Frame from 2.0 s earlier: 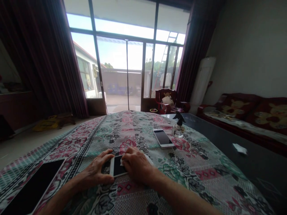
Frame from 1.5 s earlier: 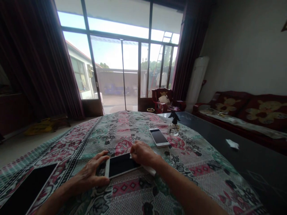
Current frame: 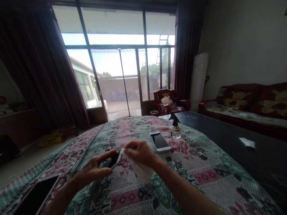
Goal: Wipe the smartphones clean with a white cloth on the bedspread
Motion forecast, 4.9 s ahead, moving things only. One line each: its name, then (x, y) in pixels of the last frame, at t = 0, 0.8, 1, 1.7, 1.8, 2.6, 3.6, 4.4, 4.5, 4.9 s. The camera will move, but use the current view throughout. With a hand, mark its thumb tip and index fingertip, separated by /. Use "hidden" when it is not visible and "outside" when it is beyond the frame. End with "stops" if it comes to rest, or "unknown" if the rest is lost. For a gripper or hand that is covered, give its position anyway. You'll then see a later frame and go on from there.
white smartphone: (112, 161) (106, 163) (108, 162) (107, 162) (107, 161) (104, 164) (106, 165) (105, 166) (105, 165) (108, 163)
white cloth: (141, 169) (130, 178) (132, 174) (129, 175) (129, 175) (127, 177) (127, 180) (127, 181) (126, 182) (129, 172)
left hand: (111, 169)/(116, 151) (107, 166)/(114, 149) (108, 166)/(115, 150) (107, 164)/(114, 149) (107, 164)/(114, 149) (106, 163)/(115, 148) (108, 159)/(116, 147) (107, 161)/(116, 148) stops
right hand: (127, 151)/(124, 151) (118, 153)/(117, 154) (121, 151)/(120, 151) (120, 149)/(120, 151) (121, 149)/(120, 149) (117, 151)/(114, 151) (118, 151)/(118, 151) (118, 152)/(118, 153) (117, 153)/(117, 153) (124, 146)/(121, 146)

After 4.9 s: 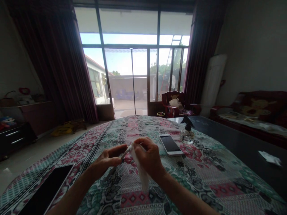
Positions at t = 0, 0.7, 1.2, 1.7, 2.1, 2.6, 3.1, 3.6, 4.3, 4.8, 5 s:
white smartphone: (120, 160) (119, 159) (117, 158) (127, 171) (126, 170) (120, 178) (120, 165) (117, 158) (118, 158) (117, 159) (115, 160)
white cloth: (142, 172) (139, 179) (144, 173) (152, 173) (152, 176) (149, 196) (157, 174) (147, 171) (142, 176) (140, 176) (139, 172)
left hand: (121, 159)/(127, 146) (120, 159)/(126, 146) (120, 157)/(125, 144) (122, 180)/(131, 153) (112, 163)/(113, 162) (128, 168)/(128, 151) (124, 175)/(130, 149) (118, 167)/(124, 145) (117, 167)/(125, 146) (114, 166)/(123, 146) (114, 165)/(124, 145)
right hand: (137, 144)/(135, 144) (133, 149)/(130, 149) (138, 151)/(135, 152) (142, 151)/(139, 152) (140, 157)/(137, 159) (133, 192)/(129, 192) (141, 160)/(139, 160) (137, 150)/(133, 149) (131, 154)/(128, 154) (131, 154)/(126, 154) (133, 149)/(130, 149)

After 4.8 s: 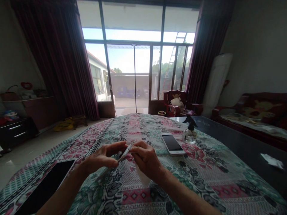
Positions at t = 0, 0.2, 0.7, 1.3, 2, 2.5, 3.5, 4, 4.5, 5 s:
white smartphone: (119, 156) (117, 157) (118, 157) (118, 157) (118, 157) (119, 157) (120, 157) (119, 162) (122, 163) (119, 160)
white cloth: (143, 174) (141, 171) (140, 174) (140, 174) (138, 175) (140, 175) (148, 190) (152, 185) (149, 187) (149, 187)
left hand: (116, 163)/(125, 143) (116, 163)/(126, 143) (117, 165)/(127, 144) (118, 164)/(127, 144) (118, 163)/(127, 144) (118, 164)/(128, 144) (120, 165)/(128, 145) (122, 171)/(130, 149) (116, 170)/(128, 151) (109, 157)/(112, 152)
right hand: (134, 152)/(129, 152) (136, 147)/(132, 147) (134, 151)/(129, 150) (133, 150)/(129, 150) (133, 151)/(129, 150) (133, 151)/(130, 150) (134, 166)/(130, 168) (142, 156)/(137, 159) (135, 159)/(129, 157) (134, 160)/(129, 156)

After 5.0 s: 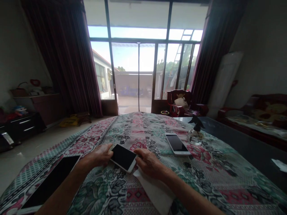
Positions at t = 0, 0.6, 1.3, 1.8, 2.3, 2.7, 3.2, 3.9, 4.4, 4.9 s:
white smartphone: (123, 158) (130, 148) (130, 145) (151, 134) (178, 141) stops
left hand: (113, 155)/(116, 150) (127, 150)/(128, 145) (124, 148)/(125, 142) unknown
right hand: (138, 158)/(133, 154) (140, 157)/(135, 147) (138, 156)/(137, 146) (161, 145)/(158, 134) (190, 152)/(186, 143) (190, 153)/(184, 144) stops

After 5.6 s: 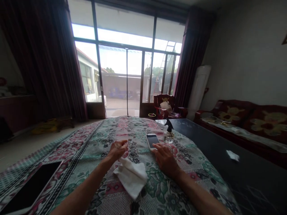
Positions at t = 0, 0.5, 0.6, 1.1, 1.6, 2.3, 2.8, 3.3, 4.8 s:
large white smartphone: (31, 187) (31, 187) (31, 187) (41, 181) (41, 184) (53, 189) (95, 176) (111, 169) (121, 175)
left hand: (127, 145)/(129, 143) (84, 172)/(92, 162) (61, 175)/(68, 160) (44, 190)/(31, 178) (39, 194)/(29, 179) (40, 207)/(41, 183) (90, 188)/(92, 167) (111, 178)/(107, 162) (115, 172)/(112, 163)
right hand: (158, 155)/(151, 151) (155, 156)/(147, 157) (146, 154)/(138, 154) (69, 170)/(59, 162) (61, 169)/(57, 159) (77, 170)/(71, 161) (117, 160)/(112, 154) (121, 174)/(118, 165) (132, 157)/(129, 151)

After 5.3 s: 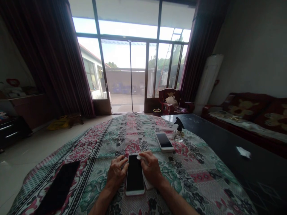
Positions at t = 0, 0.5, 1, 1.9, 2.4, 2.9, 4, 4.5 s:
white cloth: (147, 178) (144, 170) (134, 167) (132, 173) (129, 160) (133, 167) (138, 170) (131, 160)
right hand: (143, 161)/(139, 156) (139, 154)/(135, 155) (137, 169)/(132, 169) (134, 174)/(130, 175) (132, 160)/(128, 161) (136, 168)/(130, 168) (143, 173)/(138, 173) (133, 160)/(130, 161)

